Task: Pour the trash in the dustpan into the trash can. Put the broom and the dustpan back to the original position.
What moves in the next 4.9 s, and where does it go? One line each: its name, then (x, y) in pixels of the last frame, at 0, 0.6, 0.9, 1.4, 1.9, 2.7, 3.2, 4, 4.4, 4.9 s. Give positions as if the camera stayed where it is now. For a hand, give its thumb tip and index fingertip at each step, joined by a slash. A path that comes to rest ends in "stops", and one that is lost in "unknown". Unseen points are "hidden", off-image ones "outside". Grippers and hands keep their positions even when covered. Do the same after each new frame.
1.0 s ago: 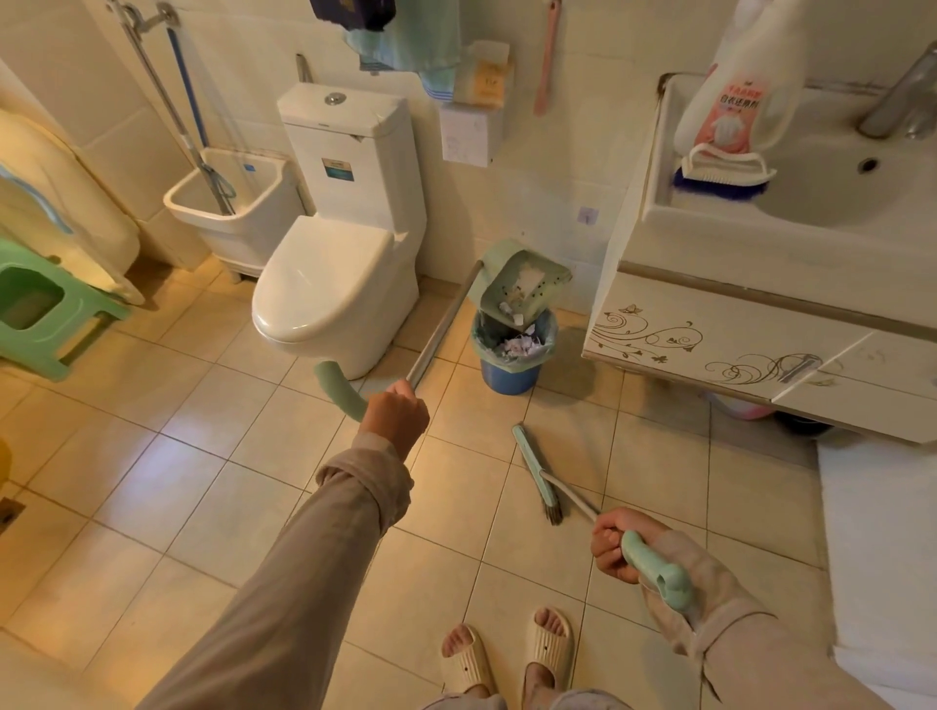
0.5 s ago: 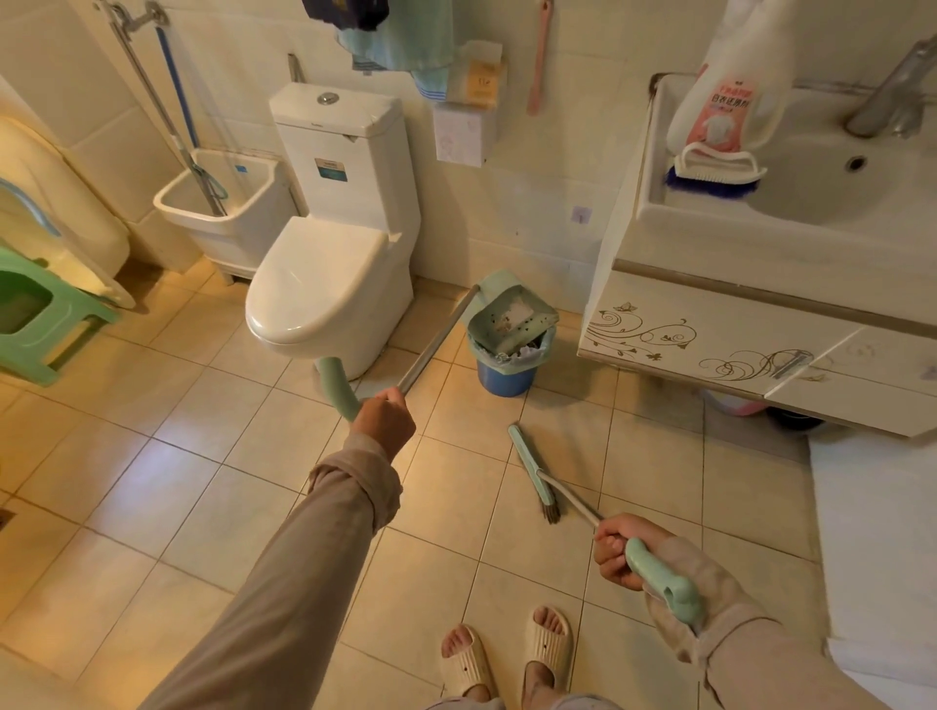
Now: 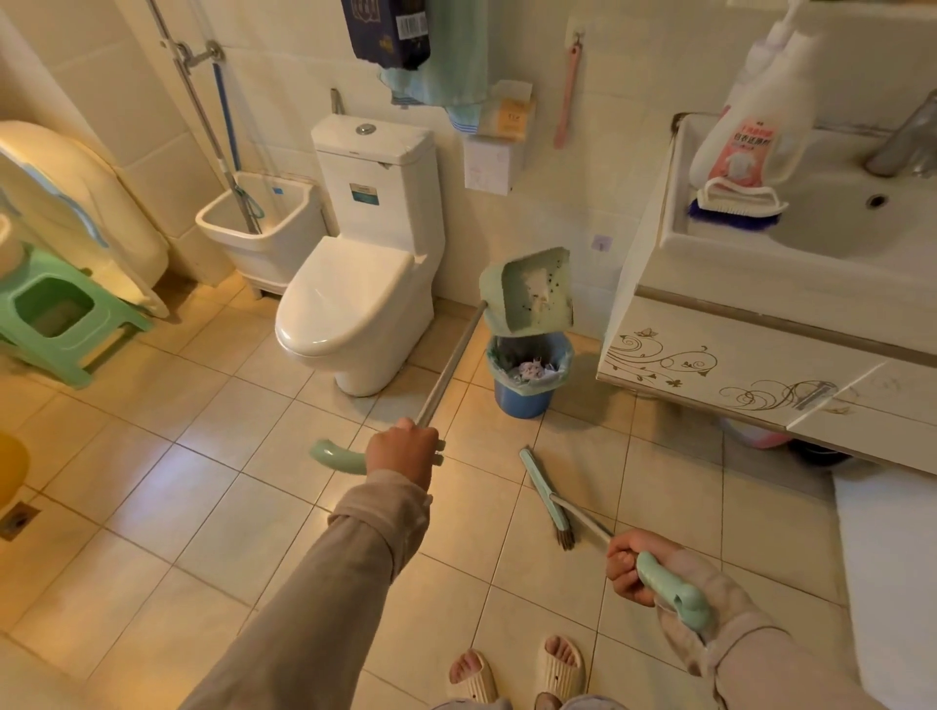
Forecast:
green long-handled dustpan: (524, 294) (438, 366) (413, 468) (429, 550) (405, 572) (124, 601) (25, 554) outside outside (7, 255)
green broom with metal handle: (580, 517) (546, 526) (530, 532) (514, 505) (464, 483) (271, 498) (161, 443) (19, 343) outside outside
left hand: (429, 448)/(427, 435) (395, 523)/(379, 501) (369, 561)/(362, 554) (373, 539)/(364, 533) (307, 633)/(290, 657) outside outside outside outside outside
right hand: (604, 557)/(621, 548) (568, 554)/(579, 547) (557, 553)/(561, 546) (518, 537)/(521, 533) (484, 495)/(486, 489) (304, 502)/(296, 499) (190, 437)/(180, 425) (43, 349)/(30, 339) outside/(0, 309) outside/(26, 210)

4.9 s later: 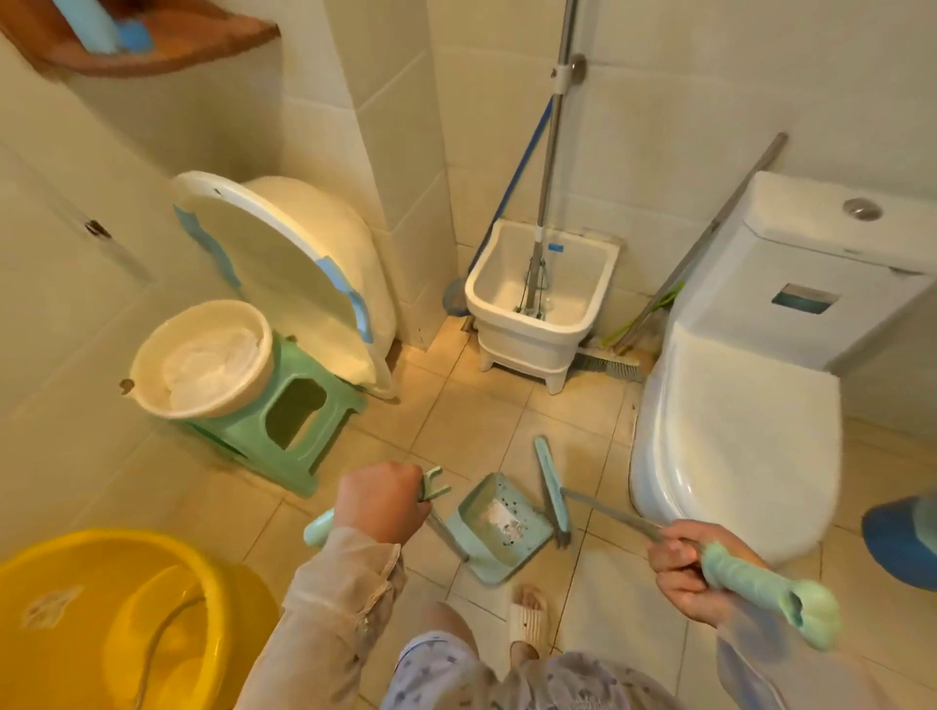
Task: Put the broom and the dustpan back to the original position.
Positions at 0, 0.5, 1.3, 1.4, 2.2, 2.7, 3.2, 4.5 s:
green long-handled dustpan: (498, 527) (474, 359) (579, 279) (590, 270) (626, 206) (626, 202) (634, 202) (634, 202)
green broom with metal handle: (615, 514) (547, 384) (604, 294) (609, 272) (628, 184) (657, 191) (683, 190) (671, 185)
left hand: (421, 488)/(408, 489) (473, 319)/(472, 318) (613, 238)/(617, 239) (633, 225)/(636, 231) (674, 163)/(680, 176) (686, 159)/(689, 175) (651, 168)/(661, 176) (694, 157)/(720, 153)
right hand: (651, 540)/(672, 533) (549, 394)/(570, 415) (631, 306)/(642, 304) (643, 284)/(647, 274) (666, 179)/(666, 180) (689, 166)/(684, 156) (738, 161)/(734, 145) (721, 188)/(721, 173)

